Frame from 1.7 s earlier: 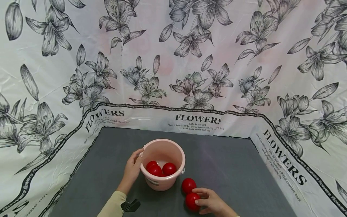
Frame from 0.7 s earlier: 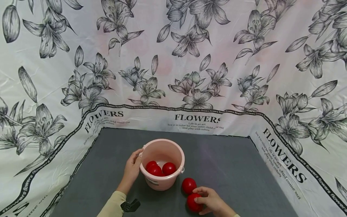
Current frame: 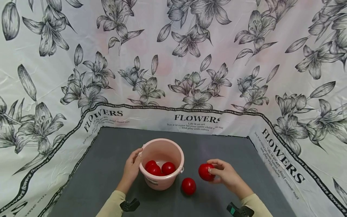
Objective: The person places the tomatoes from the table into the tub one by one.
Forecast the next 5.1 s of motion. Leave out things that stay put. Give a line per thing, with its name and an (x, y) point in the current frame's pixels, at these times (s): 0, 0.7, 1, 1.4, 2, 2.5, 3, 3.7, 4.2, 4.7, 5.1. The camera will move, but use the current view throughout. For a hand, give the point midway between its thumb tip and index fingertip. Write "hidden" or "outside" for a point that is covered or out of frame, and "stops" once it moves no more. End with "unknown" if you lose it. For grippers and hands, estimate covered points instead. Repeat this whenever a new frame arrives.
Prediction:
red tomato: (207, 172) (182, 149) (167, 153) (161, 160) (161, 166) (160, 168) (160, 168) (164, 167) stops
right hand: (208, 165) (185, 143) (169, 147) (162, 156) (160, 167) (160, 171) (158, 170) (186, 146) (216, 150) (212, 165) (199, 177)

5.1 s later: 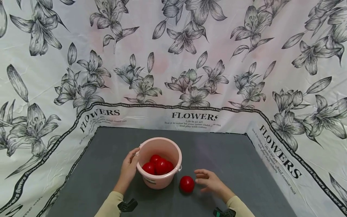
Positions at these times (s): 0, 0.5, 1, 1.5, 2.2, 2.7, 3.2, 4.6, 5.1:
red tomato: (187, 184) (186, 184) (186, 184) (186, 185) (184, 183) (194, 166) (187, 145) (152, 165) (149, 167)
right hand: (197, 175) (188, 179) (185, 180) (185, 181) (185, 176) (195, 159) (188, 138) (151, 161) (147, 165)

